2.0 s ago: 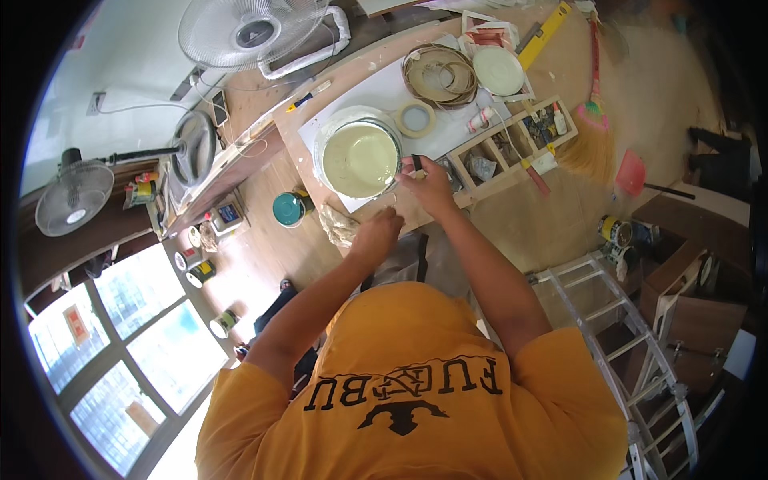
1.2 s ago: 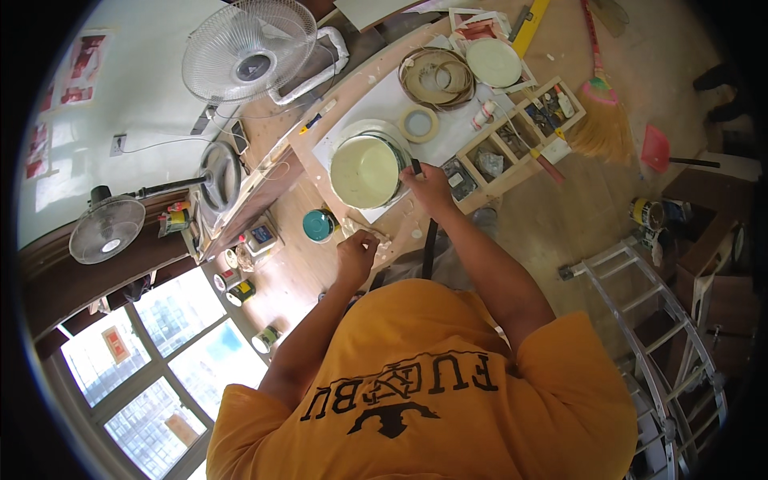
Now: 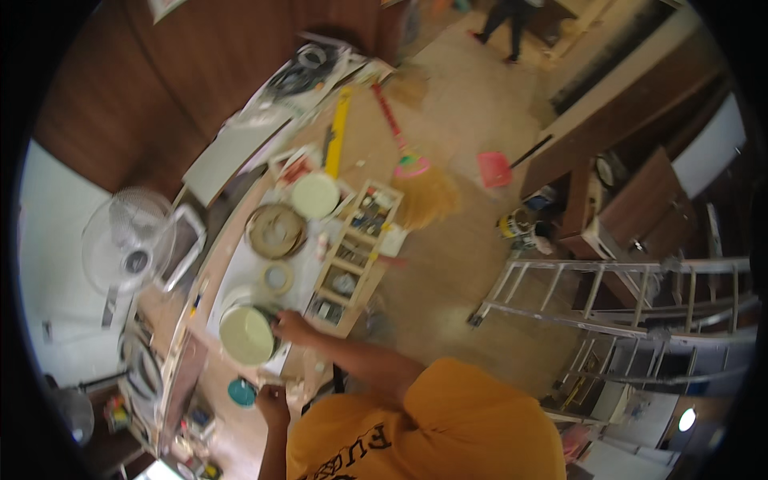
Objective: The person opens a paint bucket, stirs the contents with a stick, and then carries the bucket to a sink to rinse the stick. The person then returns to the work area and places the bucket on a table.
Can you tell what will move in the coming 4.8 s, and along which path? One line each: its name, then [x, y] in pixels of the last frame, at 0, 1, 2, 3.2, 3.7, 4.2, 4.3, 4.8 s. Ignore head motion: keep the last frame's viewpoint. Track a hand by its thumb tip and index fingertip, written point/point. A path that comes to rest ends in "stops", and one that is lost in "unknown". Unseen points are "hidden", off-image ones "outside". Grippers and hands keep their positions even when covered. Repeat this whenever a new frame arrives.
small black-handled scraper: [275, 318] [295, 320] [287, 335] [285, 336] [297, 324] [297, 306] [301, 305] [297, 316]
left hand: [280, 389]/[279, 393] [280, 392]/[278, 396] [279, 389]/[277, 392] [261, 379]/[259, 382] [218, 335]/[233, 334] [238, 356]/[252, 354] [237, 360]/[253, 358] [235, 366]/[251, 363]
right hand: [271, 326]/[276, 323] [294, 334]/[292, 325] [289, 341]/[285, 333] [284, 344]/[288, 338] [290, 336]/[289, 331] [296, 319]/[288, 314] [298, 316]/[289, 310] [293, 326]/[289, 317]

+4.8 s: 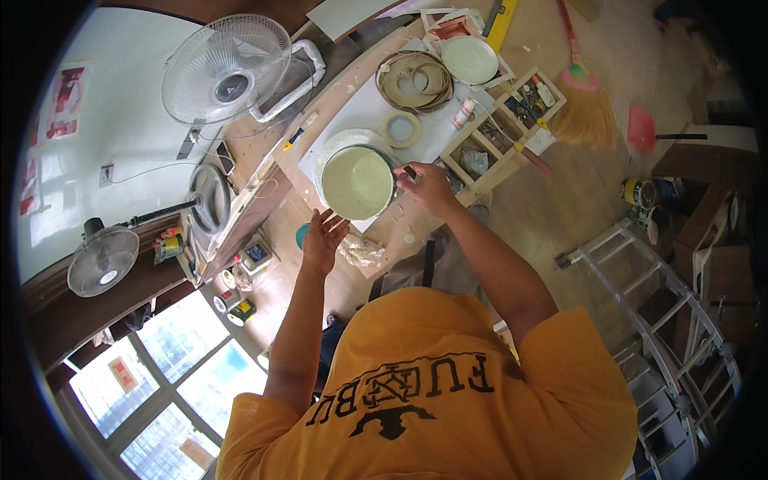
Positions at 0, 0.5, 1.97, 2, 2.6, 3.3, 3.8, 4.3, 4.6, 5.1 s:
small black-handled scraper: [409, 173] [403, 173] [411, 167] [414, 165] [396, 156] [398, 150] [405, 161] [414, 173] [414, 183] [430, 218]
left hand: [315, 211]/[334, 210] [315, 210]/[333, 211] [318, 210]/[334, 211] [318, 210]/[334, 211] [320, 201]/[333, 200] [335, 187]/[344, 191] stops
right hand: [401, 182]/[399, 171] [394, 185]/[399, 182] [410, 166]/[415, 171] [412, 164]/[417, 170] [399, 156]/[401, 158] [397, 147]/[403, 147] [405, 158]/[412, 159] [412, 172]/[419, 171] [413, 180]/[418, 183] [428, 219]/[431, 216]

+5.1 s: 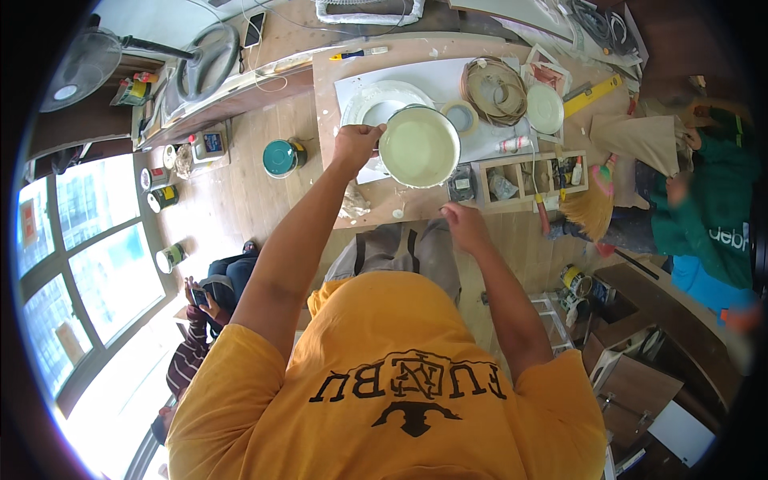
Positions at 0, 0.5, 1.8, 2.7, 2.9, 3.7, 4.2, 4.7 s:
small black-handled scraper: [444, 210] [468, 159] [461, 163] [420, 212] [452, 204] [459, 137] [454, 121] [454, 136]
left hand: [385, 127]/[381, 138] [386, 126]/[382, 139] [384, 125]/[380, 138] [384, 126]/[381, 138] [382, 126]/[380, 138] [374, 147]/[378, 156] stops
right hand: [443, 210]/[444, 209] [470, 163]/[471, 162] [465, 164]/[466, 163] [423, 211]/[424, 209] [453, 206]/[454, 204] [462, 136]/[463, 138] [458, 119]/[457, 119] [459, 135]/[458, 135]

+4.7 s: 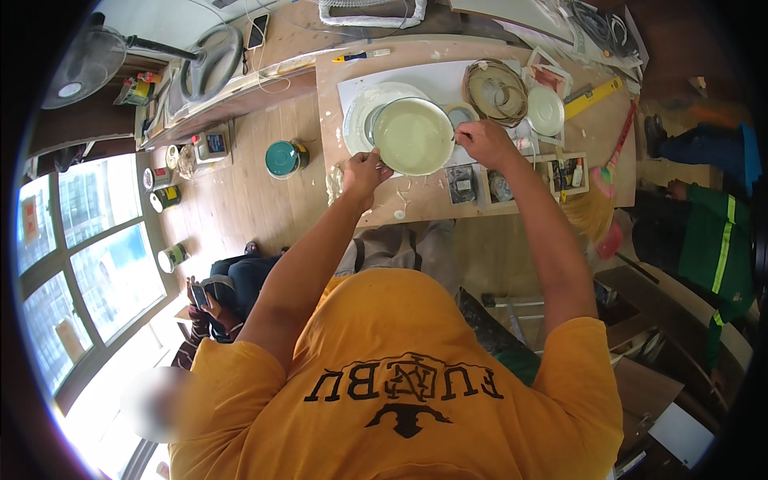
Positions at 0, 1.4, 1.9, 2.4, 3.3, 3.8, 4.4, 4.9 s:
small black-handled scraper: [455, 137] [452, 130] [450, 150] [466, 142] [460, 138] [457, 131] [456, 159] [458, 152]
left hand: [375, 148]/[380, 157] [371, 146]/[375, 157] [372, 146]/[376, 156] [366, 147]/[374, 154] [359, 151]/[368, 153] [357, 150]/[367, 154] [361, 152]/[371, 155] [365, 150]/[374, 156]
right hand: [459, 136]/[459, 136] [457, 129]/[455, 131] [455, 150]/[452, 150] [462, 150]/[459, 143] [456, 145]/[455, 136] [449, 137]/[450, 141] [449, 165]/[454, 169] [458, 158]/[457, 154]

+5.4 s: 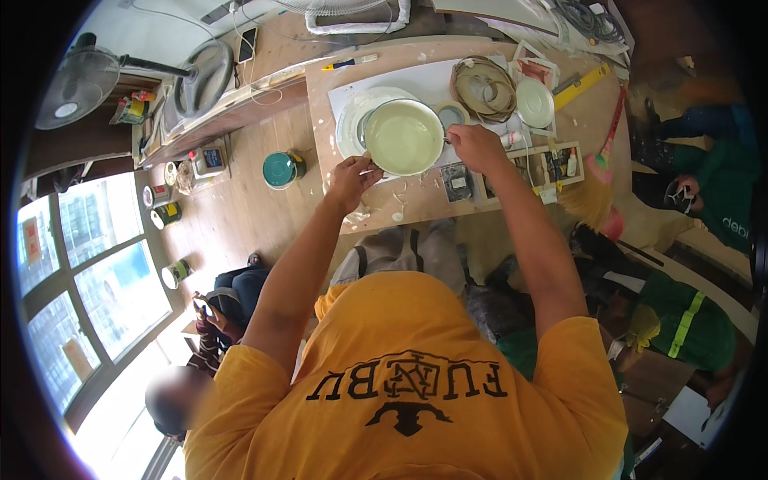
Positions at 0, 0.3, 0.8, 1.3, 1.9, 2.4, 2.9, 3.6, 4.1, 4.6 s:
small black-handled scraper: [448, 139] [448, 142] [448, 146] [449, 153] [444, 164] [419, 181] [454, 174] [446, 158] [440, 166] [447, 193]
left hand: [366, 156]/[371, 161] [358, 147]/[360, 151] [366, 138]/[366, 139] [369, 137]/[368, 134] [369, 135]/[368, 133] [368, 135]/[367, 133] [372, 135]/[371, 126] stops
right hand: [453, 136]/[453, 138] [454, 138]/[452, 140] [454, 143]/[452, 146] [454, 148]/[452, 151] [446, 161]/[447, 163] [420, 184]/[422, 183] [454, 173]/[456, 170] [447, 157]/[450, 156] [438, 167]/[440, 167] [442, 196]/[446, 196]

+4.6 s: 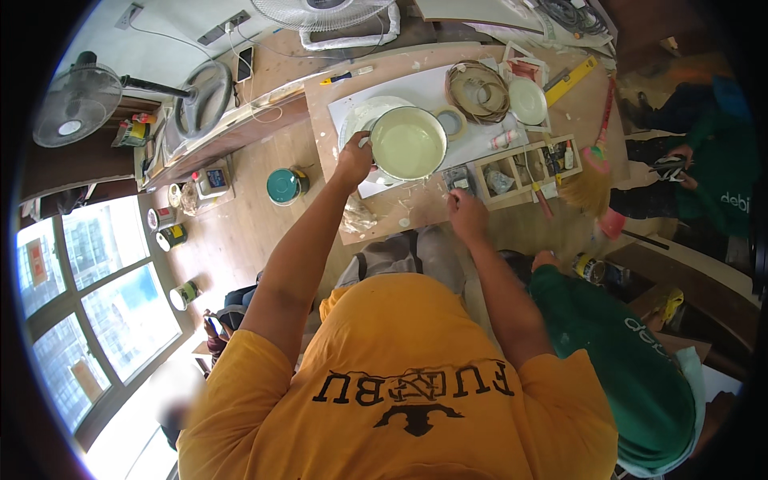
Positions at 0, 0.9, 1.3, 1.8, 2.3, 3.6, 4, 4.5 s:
small black-handled scraper: [451, 194] [459, 179] [437, 136] [438, 141] [438, 152] [449, 196] [457, 172] [444, 153]
left hand: [371, 142]/[370, 135] [367, 176]/[364, 174] [373, 178]/[365, 171] [377, 177]/[367, 172] [377, 177]/[366, 173] [377, 177]/[369, 171] [374, 168]/[370, 165] [371, 167]/[369, 166]
right hand: [447, 198]/[451, 198] [454, 181]/[458, 181] [440, 136]/[443, 136] [440, 140]/[439, 140] [439, 152]/[441, 153] [442, 202]/[452, 188] [457, 170]/[456, 173] [448, 153]/[448, 155]

